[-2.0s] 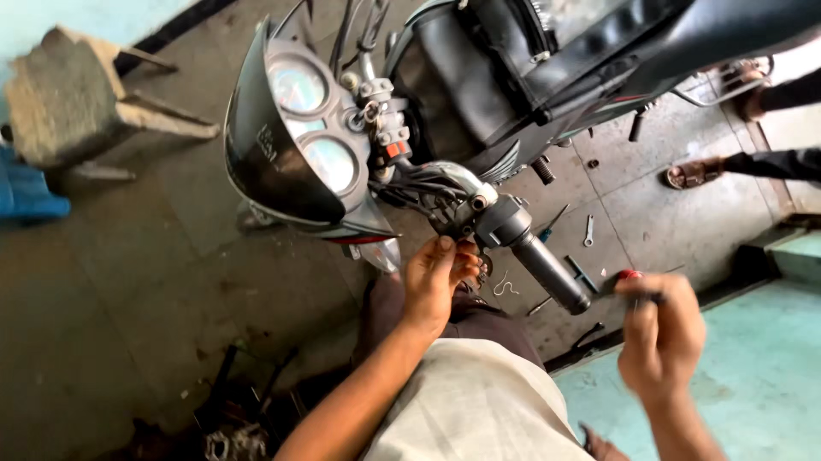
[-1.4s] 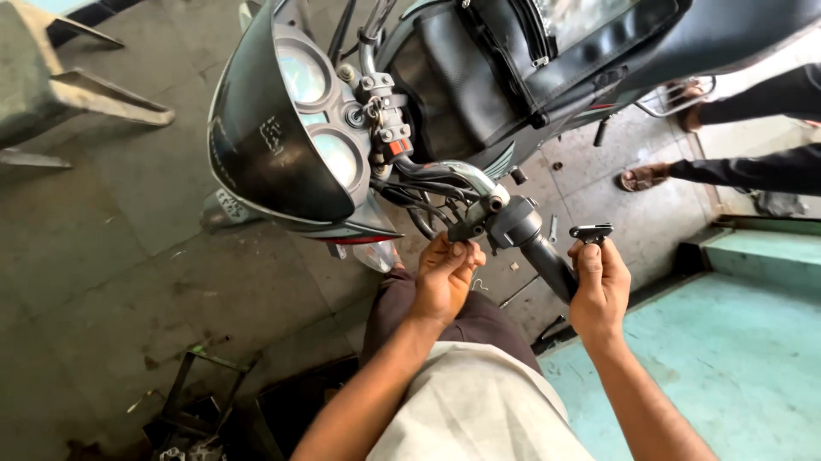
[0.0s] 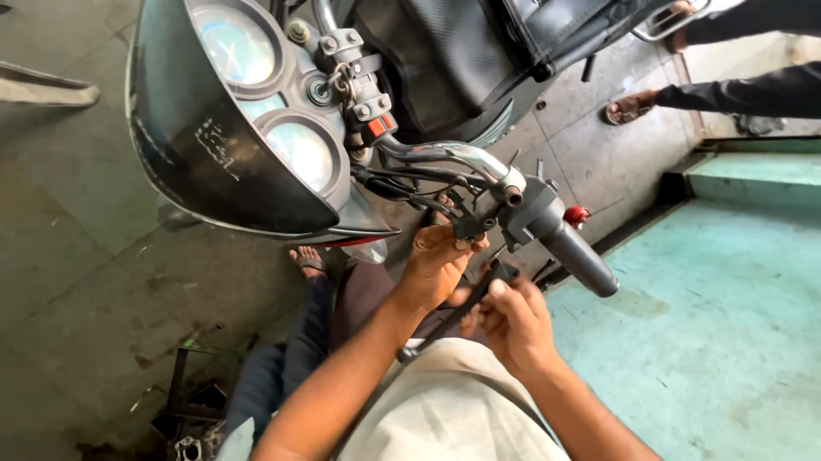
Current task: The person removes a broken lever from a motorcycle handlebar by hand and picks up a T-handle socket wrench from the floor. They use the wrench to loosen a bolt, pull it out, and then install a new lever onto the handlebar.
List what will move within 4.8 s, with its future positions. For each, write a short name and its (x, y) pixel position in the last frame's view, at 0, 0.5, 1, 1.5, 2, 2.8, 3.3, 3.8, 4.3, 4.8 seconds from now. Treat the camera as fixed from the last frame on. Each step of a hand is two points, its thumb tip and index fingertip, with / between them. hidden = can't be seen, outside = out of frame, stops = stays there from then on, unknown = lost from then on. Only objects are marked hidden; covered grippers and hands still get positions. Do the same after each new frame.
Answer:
black handlebar lever: (459, 314) (448, 290) (458, 308) (439, 288) (432, 264) (445, 272) (448, 256) (459, 265) (486, 306) (505, 318)
left hand: (465, 243)/(473, 234) (463, 249)/(467, 237) (477, 264)/(481, 251) (477, 268)/(485, 265) (449, 287)/(482, 247) (518, 226)/(548, 171) (527, 180)/(527, 149) (440, 267)/(435, 256) (474, 333)/(466, 304) (441, 306)/(445, 309)
right hand: (498, 284)/(483, 275) (499, 255)/(473, 252) (510, 267)/(486, 265) (511, 270)/(490, 297) (497, 267)/(477, 284) (497, 243)/(492, 238) (507, 246)/(503, 241) (498, 245)/(490, 227) (498, 247)/(481, 273) (466, 248)/(459, 278)

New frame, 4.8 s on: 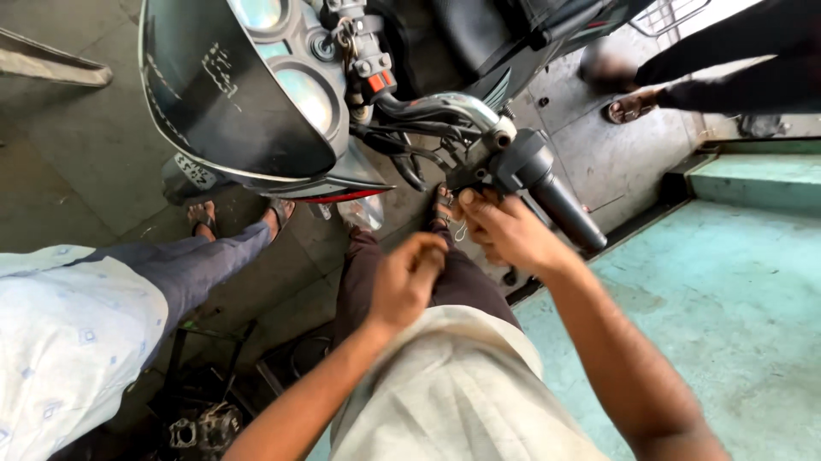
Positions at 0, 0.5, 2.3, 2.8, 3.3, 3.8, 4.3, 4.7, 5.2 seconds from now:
black handlebar lever: (505, 262) (497, 220) hidden hidden hidden (612, 233) stops
left hand: (443, 258)/(447, 263) (462, 190)/(470, 185) (382, 245)/(378, 238) unknown
right hand: (465, 195)/(460, 227) (499, 226)/(501, 201) (535, 230)/(535, 232) (535, 242)/(533, 248) unknown

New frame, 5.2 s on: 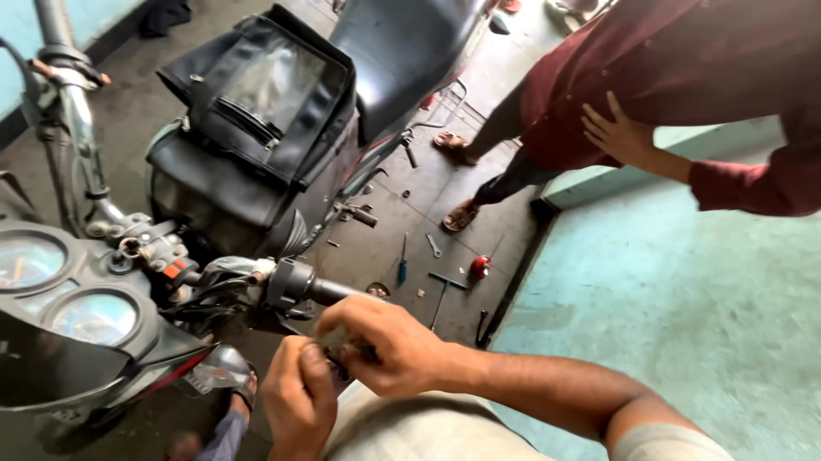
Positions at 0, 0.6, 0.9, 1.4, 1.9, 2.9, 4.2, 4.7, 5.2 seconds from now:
black handlebar lever: (282, 327) (282, 327) (282, 327) (282, 327) (282, 327) (282, 327) (336, 332) (341, 330) (344, 324)
small metal bolt: hidden hidden (344, 361) (343, 352) (323, 356) (327, 342) (285, 295) hidden hidden
left hand: (314, 346)/(320, 351) (340, 358)/(346, 366) (331, 358)/(344, 362) (319, 356)/(324, 362) (292, 348)/(310, 349) (299, 347)/(308, 355) (318, 307)/(336, 296) (325, 302)/(343, 286) (327, 296)/(343, 285)
right hand: (343, 350)/(328, 333) (368, 352)/(366, 342) (350, 367)/(340, 354) (358, 341)/(354, 337) (342, 354)/(338, 342) (348, 337)/(343, 338) (302, 296)/(292, 283) (290, 302)/(284, 290) (307, 281)/(294, 279)

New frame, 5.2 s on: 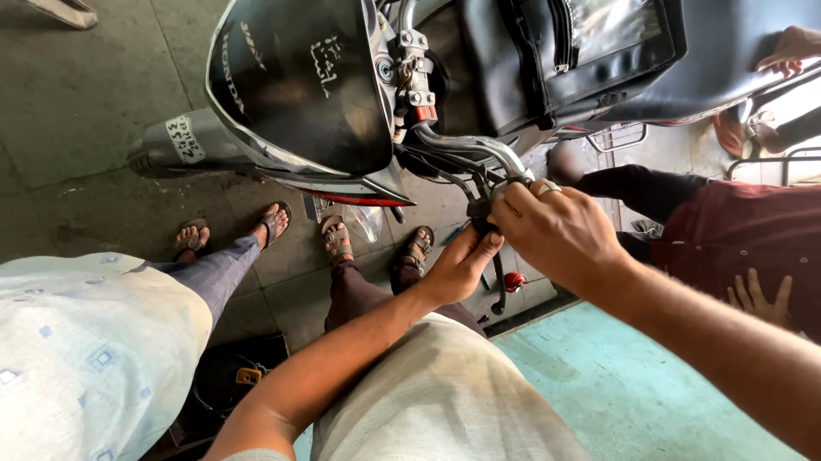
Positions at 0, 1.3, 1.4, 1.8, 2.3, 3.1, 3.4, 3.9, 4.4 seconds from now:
black handlebar lever: (499, 271) (451, 249) (448, 248) (471, 264) (472, 286) (456, 281) (459, 283) (459, 285) (461, 313)
right hand: (513, 216)/(506, 206) (469, 188)/(479, 181) (471, 198)/(469, 196) (465, 220)/(464, 207) (504, 335)/(483, 355) (462, 316)/(460, 297) (446, 308)/(450, 314) (446, 306)/(452, 315) (586, 273)/(566, 258)

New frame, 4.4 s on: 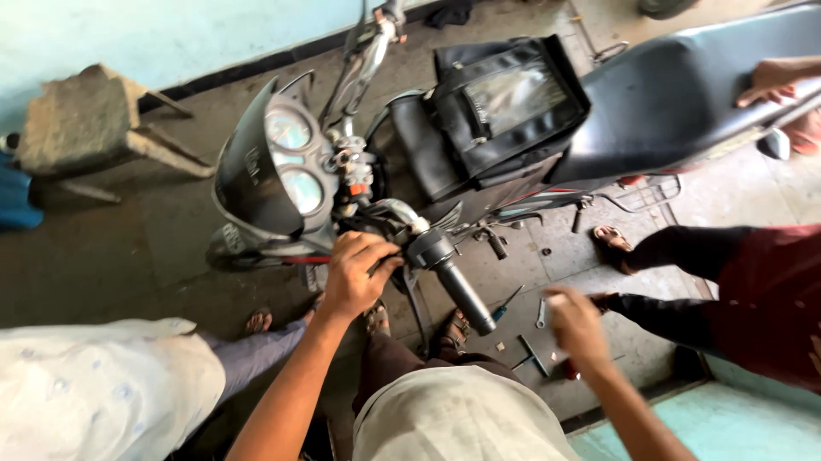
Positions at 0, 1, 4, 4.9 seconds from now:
left hand: (399, 260)/(394, 249) (382, 274)/(385, 261) (353, 247)/(350, 229) unknown
right hand: (554, 301)/(541, 292) (586, 404)/(529, 388) (456, 308)/(452, 311) (466, 290)/(469, 299)

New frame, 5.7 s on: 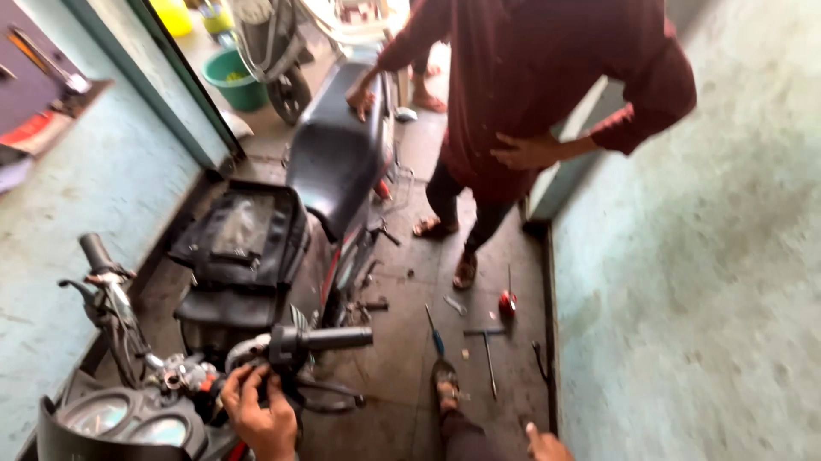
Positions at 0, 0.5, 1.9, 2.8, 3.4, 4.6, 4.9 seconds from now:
blue T-handle socket wrench: (488, 348) (488, 348) (496, 327) (384, 199) (249, 364) (236, 428) (231, 449)
left hand: (277, 379)/(265, 373) (323, 439)/(307, 438) (492, 411)/(497, 427) (381, 402)/(395, 406) (318, 381)/(329, 387) (303, 382)/(310, 375) (306, 379)/(315, 382)
right hand: (525, 439)/(527, 433) (497, 417)/(494, 423) (498, 341)/(501, 331) (378, 206)/(377, 218) (262, 359)/(246, 365) (266, 431)/(260, 425) (260, 436)/(249, 443)

